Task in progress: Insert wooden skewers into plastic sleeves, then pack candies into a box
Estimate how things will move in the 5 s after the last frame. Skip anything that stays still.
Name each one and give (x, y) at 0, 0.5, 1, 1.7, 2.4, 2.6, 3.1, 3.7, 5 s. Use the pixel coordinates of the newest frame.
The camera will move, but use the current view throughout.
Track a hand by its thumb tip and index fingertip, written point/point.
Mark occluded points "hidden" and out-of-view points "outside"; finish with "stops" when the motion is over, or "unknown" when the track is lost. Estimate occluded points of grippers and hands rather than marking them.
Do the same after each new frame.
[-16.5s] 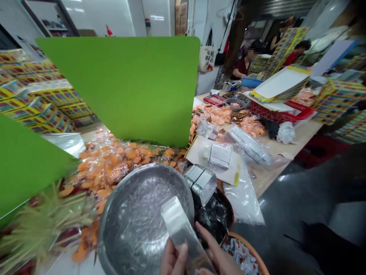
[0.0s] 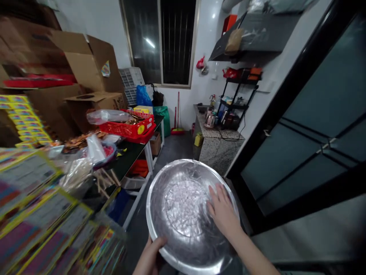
large stainless steel bowl: (192, 215) (189, 147) (184, 121) (180, 108) (168, 103) (166, 104) (161, 104) stops
clear plastic scraps: (190, 208) (185, 145) (181, 121) (176, 107) (164, 104) (162, 103) (160, 103) (160, 108) hidden
left hand: (166, 234)/(162, 221) (176, 150)/(173, 152) (175, 122)/(174, 124) (175, 107)/(173, 111) (166, 103)/(164, 106) (165, 103)/(163, 107) (163, 104)/(162, 106) (162, 102)/(159, 103) (165, 101)/(163, 101)
right hand: (210, 200)/(210, 187) (184, 135)/(184, 134) (178, 117)/(177, 116) (171, 106)/(170, 106) (162, 104)/(162, 104) (161, 103)/(161, 104) (160, 103)/(158, 104) (162, 108)/(160, 108) (159, 107)/(158, 108)

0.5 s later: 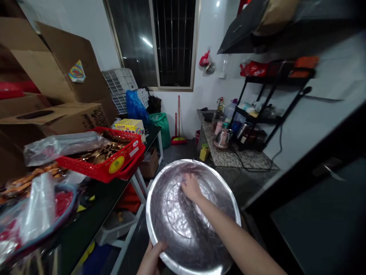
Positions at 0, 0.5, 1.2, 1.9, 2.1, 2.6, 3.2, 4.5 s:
large stainless steel bowl: (193, 217) (184, 145) (179, 119) (165, 112) (163, 113) (157, 113) (156, 110) (158, 110)
clear plastic scraps: (186, 208) (180, 144) (175, 117) (161, 113) (158, 112) (155, 112) (157, 118) hidden
left hand: (166, 240)/(162, 227) (171, 149)/(169, 150) (172, 120)/(170, 123) (162, 112)/(160, 116) (161, 113)/(159, 117) (159, 113)/(158, 116) (158, 110)/(154, 113) (162, 110)/(158, 110)
right hand: (184, 184)/(183, 179) (176, 137)/(174, 136) (167, 117)/(167, 117) (158, 113)/(157, 113) (157, 112)/(157, 113) (155, 112)/(153, 113) (159, 117)/(157, 118) (155, 117)/(154, 117)

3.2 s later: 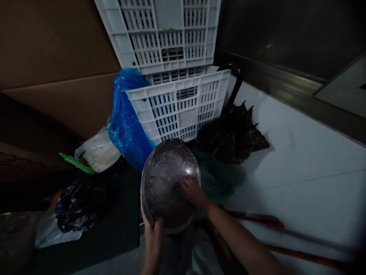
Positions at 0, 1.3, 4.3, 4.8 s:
large stainless steel bowl: (170, 186) (186, 185) (192, 176) (186, 177)
left hand: (160, 210)/(144, 198) (189, 211)/(166, 206) (194, 208)/(176, 198) (191, 213)/(174, 204)
right hand: (184, 189)/(180, 183) (175, 180)/(174, 175) unknown

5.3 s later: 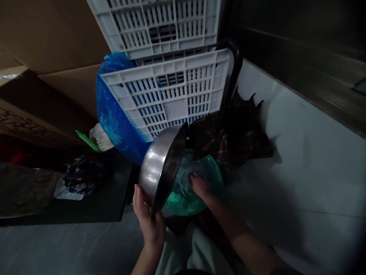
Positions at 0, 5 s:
large stainless steel bowl: (163, 168) (154, 188)
left hand: (157, 202)/(137, 189) (124, 228)/(125, 220)
right hand: (190, 178)/(189, 177) (136, 205)/(137, 208)

